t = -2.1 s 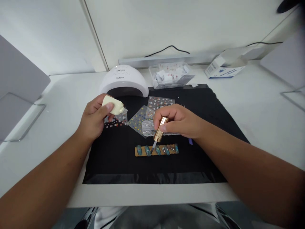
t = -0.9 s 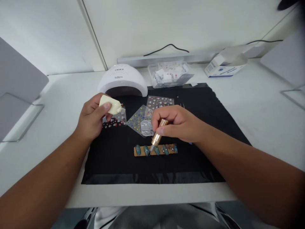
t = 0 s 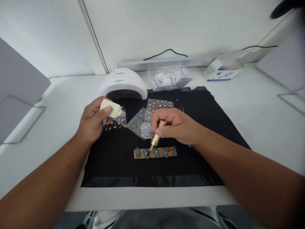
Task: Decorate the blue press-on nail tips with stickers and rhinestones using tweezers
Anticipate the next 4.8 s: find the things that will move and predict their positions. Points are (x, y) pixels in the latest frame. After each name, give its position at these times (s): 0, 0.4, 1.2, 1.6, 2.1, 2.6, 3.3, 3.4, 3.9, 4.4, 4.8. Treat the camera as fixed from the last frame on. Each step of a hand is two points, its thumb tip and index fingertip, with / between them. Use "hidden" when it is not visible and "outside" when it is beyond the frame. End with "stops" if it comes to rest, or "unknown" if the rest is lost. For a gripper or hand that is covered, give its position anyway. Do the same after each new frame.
cream nail gel bottle: (112, 108) (111, 108) (111, 108) (110, 108) (110, 108) (110, 108) (114, 111) (114, 112) (114, 110) (123, 119) (125, 120)
gold cap with brush: (157, 135) (157, 131) (157, 133) (157, 131) (156, 131) (156, 128) (157, 111) (156, 109) (155, 107) (146, 119) (147, 123)
left hand: (111, 107)/(113, 111) (111, 106)/(113, 110) (110, 107)/(113, 110) (108, 106)/(111, 109) (108, 106)/(112, 108) (108, 107)/(111, 108) (112, 111)/(116, 110) (113, 111)/(117, 110) (110, 111)/(115, 108) (121, 121)/(125, 115) (124, 124)/(128, 118)
right hand: (154, 131)/(156, 131) (155, 126)/(158, 127) (155, 128)/(158, 129) (154, 127)/(157, 127) (153, 127)/(155, 128) (153, 125)/(155, 126) (158, 106)/(154, 108) (158, 103)/(153, 105) (157, 101)/(152, 105) (146, 122)/(140, 117) (145, 128)/(138, 124)

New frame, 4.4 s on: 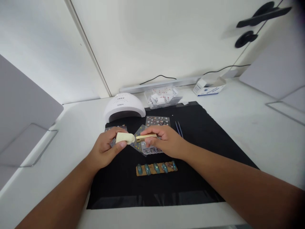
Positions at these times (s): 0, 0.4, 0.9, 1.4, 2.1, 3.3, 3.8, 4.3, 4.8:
cream nail gel bottle: (125, 138) (127, 139) (114, 128) (120, 131) stops
gold cap with brush: (145, 137) (146, 140) (156, 124) (176, 143) (172, 154) (172, 149) (172, 150) (173, 152) (175, 157)
left hand: (124, 141)/(127, 134) (126, 143)/(129, 137) (112, 129)/(116, 128) (120, 132)/(121, 131) (121, 133)/(122, 131) stops
right hand: (145, 139)/(140, 136) (145, 145)/(139, 141) (154, 127)/(148, 124) (177, 139)/(175, 140) (172, 151)/(171, 154) (167, 140)/(171, 148) (170, 145)/(171, 149) (173, 150)/(172, 153) (176, 158)/(175, 161)

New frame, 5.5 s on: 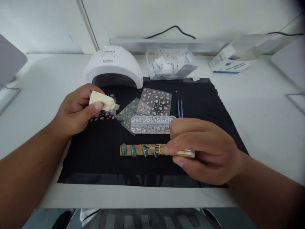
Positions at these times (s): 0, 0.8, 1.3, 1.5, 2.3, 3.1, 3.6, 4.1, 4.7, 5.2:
gold cap with brush: (171, 151) (168, 151) (172, 149) (169, 152) (171, 149) (172, 148) (169, 151) (170, 147) (170, 143) (170, 146)
right hand: (175, 151)/(169, 158) (175, 152)/(169, 160) (180, 151)/(173, 158) (177, 152)/(171, 160) (178, 150)/(173, 159) (181, 148)/(175, 159) (177, 152)/(170, 161) (178, 148)/(171, 158) (176, 145)/(171, 153) (177, 146)/(172, 157)

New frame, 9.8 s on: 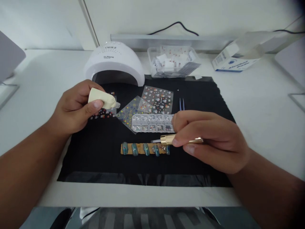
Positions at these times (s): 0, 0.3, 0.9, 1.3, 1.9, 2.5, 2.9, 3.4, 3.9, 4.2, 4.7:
gold cap with brush: (176, 140) (174, 143) (174, 142) (176, 142) (174, 138) (174, 141) (175, 138) (176, 140) (176, 142) (176, 147) (175, 146)
right hand: (184, 143)/(178, 151) (182, 144)/(176, 155) (182, 142)/(176, 152) (184, 143)/(179, 153) (182, 140)/(176, 148) (181, 141)/(176, 152) (182, 141)/(177, 147) (183, 142)/(179, 151) (186, 146)/(180, 155) (185, 148)/(181, 163) (185, 146)/(179, 160)

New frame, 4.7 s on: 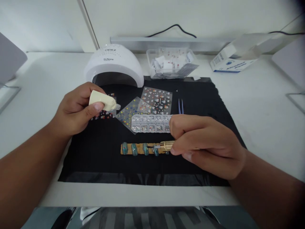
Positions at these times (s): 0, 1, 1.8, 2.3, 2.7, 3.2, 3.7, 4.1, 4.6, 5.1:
cream nail gel bottle: (103, 101) (103, 100) (103, 101) (103, 101) (103, 100) (103, 101) (103, 101) (103, 101) (102, 100) (96, 93)
gold cap with brush: (174, 146) (174, 147) (176, 144) (173, 144) (171, 145) (173, 146) (173, 146) (174, 145) (176, 143) (183, 120)
left hand: (102, 106)/(106, 99) (102, 106)/(107, 98) (102, 106)/(107, 100) (103, 105)/(107, 99) (102, 106)/(106, 99) (101, 106)/(106, 99) (101, 106)/(106, 99) (101, 105)/(107, 99) (101, 106)/(105, 99) (96, 97)/(98, 92)
right hand: (183, 146)/(177, 160) (184, 147)/(177, 161) (185, 147)/(176, 157) (181, 145)/(174, 156) (179, 145)/(174, 158) (181, 146)/(177, 160) (181, 146)/(177, 160) (183, 146)/(177, 159) (184, 147)/(178, 156) (186, 120)/(180, 117)

